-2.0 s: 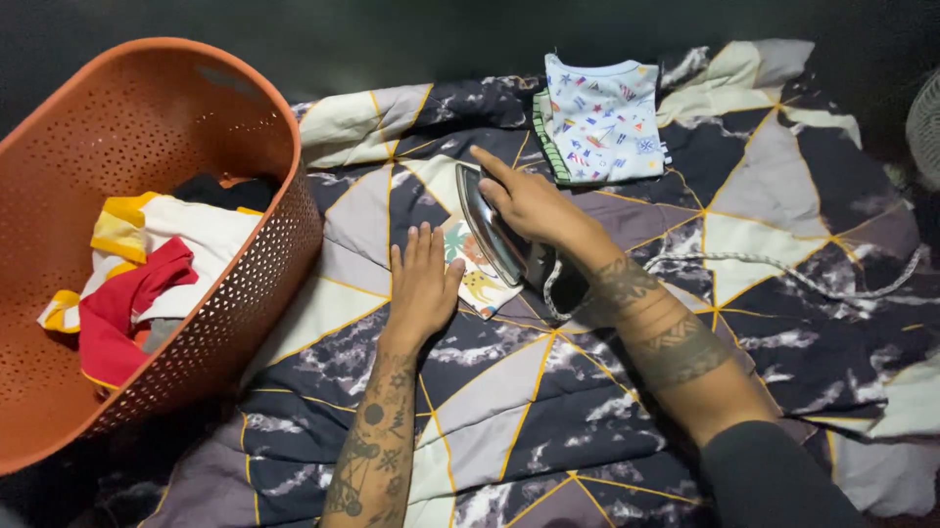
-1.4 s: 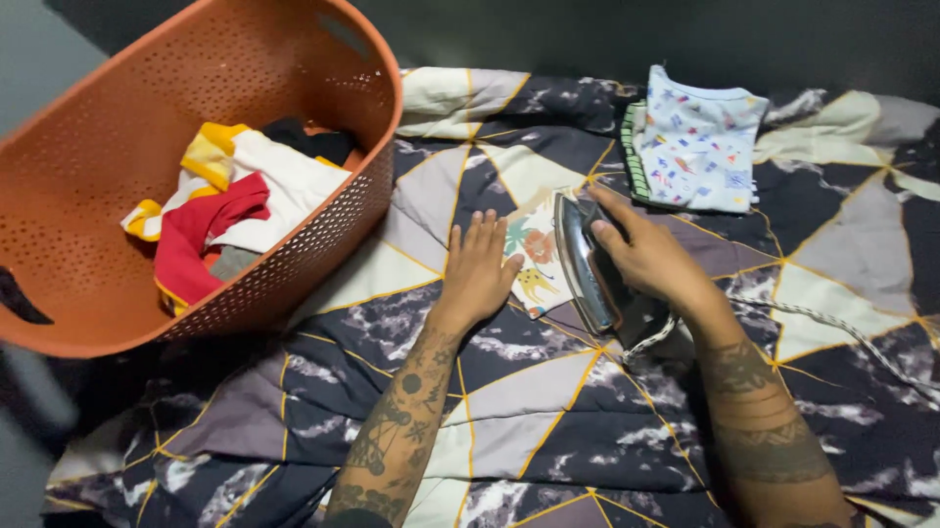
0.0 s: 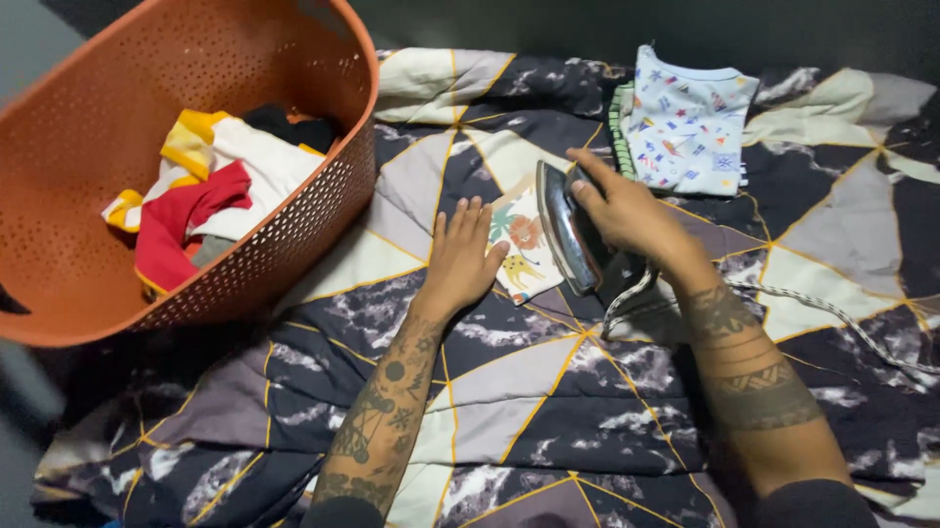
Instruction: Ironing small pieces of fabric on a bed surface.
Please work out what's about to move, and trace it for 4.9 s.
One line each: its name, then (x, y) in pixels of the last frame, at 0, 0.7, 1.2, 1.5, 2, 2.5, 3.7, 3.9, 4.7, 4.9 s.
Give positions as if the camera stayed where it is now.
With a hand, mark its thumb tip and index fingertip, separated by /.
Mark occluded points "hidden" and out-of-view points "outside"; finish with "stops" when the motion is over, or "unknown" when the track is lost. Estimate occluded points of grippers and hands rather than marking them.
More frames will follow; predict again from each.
dark grey and chrome clothes iron: (577, 232) (570, 235) (588, 267) (584, 266) (561, 226) (588, 268) (564, 231) (560, 230) (575, 255) (563, 229)
right hand: (578, 185)/(575, 152) (567, 188)/(563, 153) (591, 232)/(583, 194) (576, 228)/(569, 191) (554, 178)/(552, 144) (589, 229)/(585, 194) (559, 186)/(556, 155) (555, 187)/(555, 156) (575, 213)/(576, 177) (556, 179)/(556, 142)

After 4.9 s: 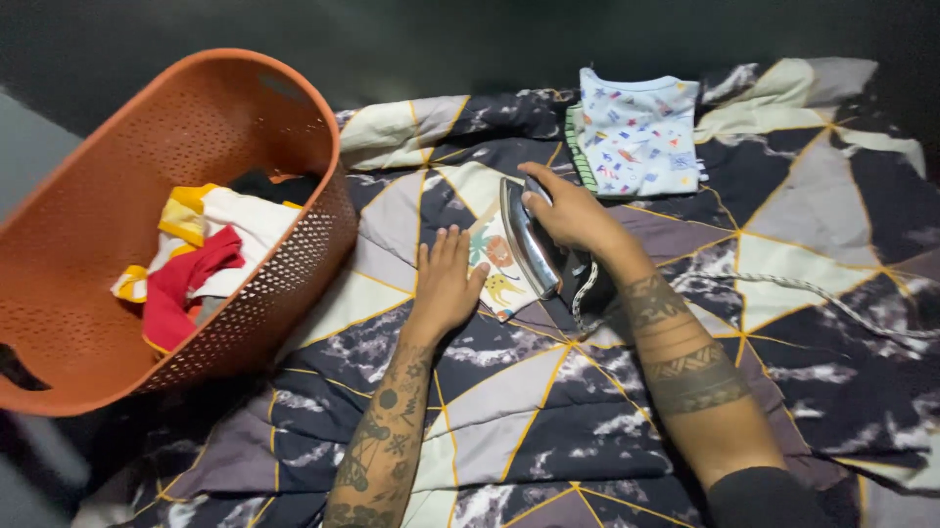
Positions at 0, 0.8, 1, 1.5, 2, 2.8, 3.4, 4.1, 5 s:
dark grey and chrome clothes iron: (539, 242) (547, 270) (538, 247) (559, 259) (629, 189) (638, 199) (637, 196) (645, 197) (581, 227)
small animal-print garment: (499, 263) (502, 261) (496, 261) (504, 257) (515, 255) (517, 251) (541, 253) (522, 265) (506, 247)
left hand: (484, 267)/(462, 231) (483, 270)/(460, 235) (480, 268)/(457, 234) (484, 270)/(463, 234) (482, 267)/(460, 233) (513, 222)/(487, 219) (533, 236)/(556, 224) (501, 271)/(502, 237) (500, 262)/(491, 220)
right hand: (524, 195)/(519, 162) (538, 227)/(531, 195) (526, 208)/(522, 181) (559, 245)/(575, 198) (641, 211)/(652, 208) (646, 224)/(654, 214) (648, 222)/(655, 211) (660, 220)/(669, 211) (593, 205)/(602, 210)

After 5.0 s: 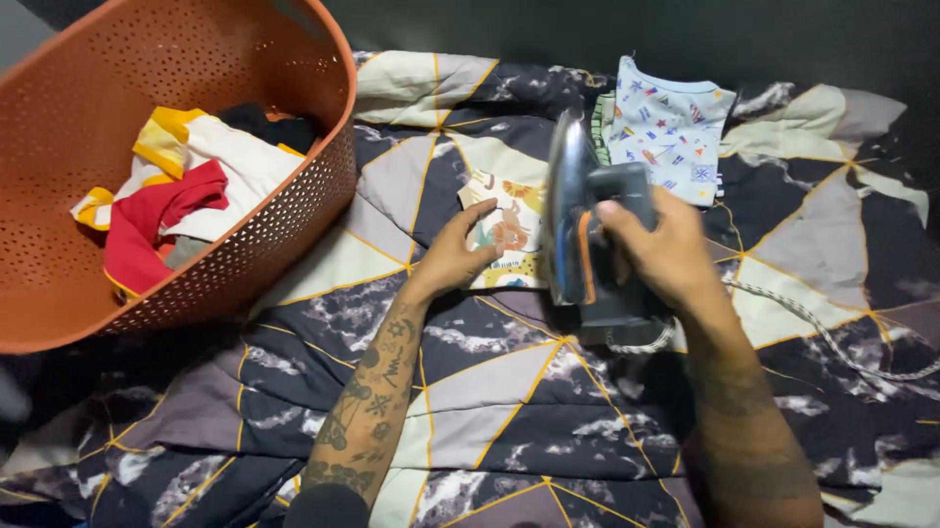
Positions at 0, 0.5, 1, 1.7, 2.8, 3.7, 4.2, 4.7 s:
dark grey and chrome clothes iron: (593, 226) (532, 248) (523, 265) (536, 252) (535, 255) (546, 249) (534, 237) (531, 239)
small animal-print garment: (505, 235) (483, 236) (480, 236) (490, 238) (481, 231) (489, 230) (474, 234) (474, 230)
left hand: (498, 250)/(493, 204) (483, 238)/(484, 209) (479, 247)/(475, 196) (480, 259)/(489, 216) (443, 298)/(482, 233) (490, 236)/(481, 185) (473, 240)/(471, 203) (476, 237)/(474, 198)
right hand: (610, 205)/(617, 211) (540, 217)/(565, 172) (528, 232)/(533, 189) (538, 218)/(542, 176) (543, 224)/(549, 177) (560, 222)/(567, 175) (537, 199)/(539, 162) (538, 196)/(542, 158)

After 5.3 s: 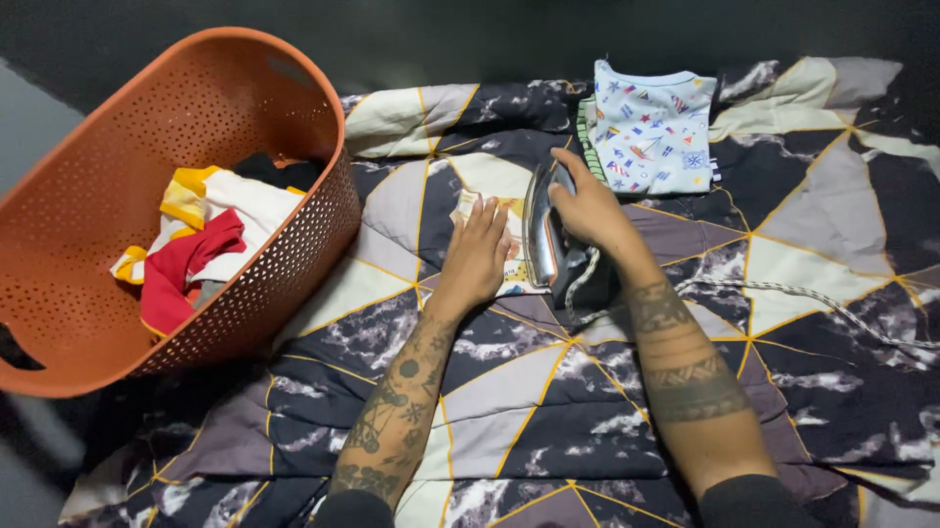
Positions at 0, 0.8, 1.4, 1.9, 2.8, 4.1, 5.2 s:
dark grey and chrome clothes iron: (552, 227) (556, 245) (632, 221) (654, 221) (661, 215) (588, 246) (576, 253)
small animal-print garment: (502, 246) (501, 242) (521, 251) (513, 256) (524, 246) (530, 256) (515, 252)
left hand: (504, 238)/(500, 206) (501, 237)/(500, 204) (515, 209)/(508, 196) (531, 222)/(519, 206) (486, 232)/(480, 227) (515, 246)/(509, 216) (505, 243)/(500, 218)
right hand: (551, 185)/(554, 145) (559, 207)/(563, 165) (648, 221)/(665, 198) (670, 220)/(690, 197) (683, 208)/(700, 188) (591, 211)/(586, 172) (577, 208)/(578, 165)

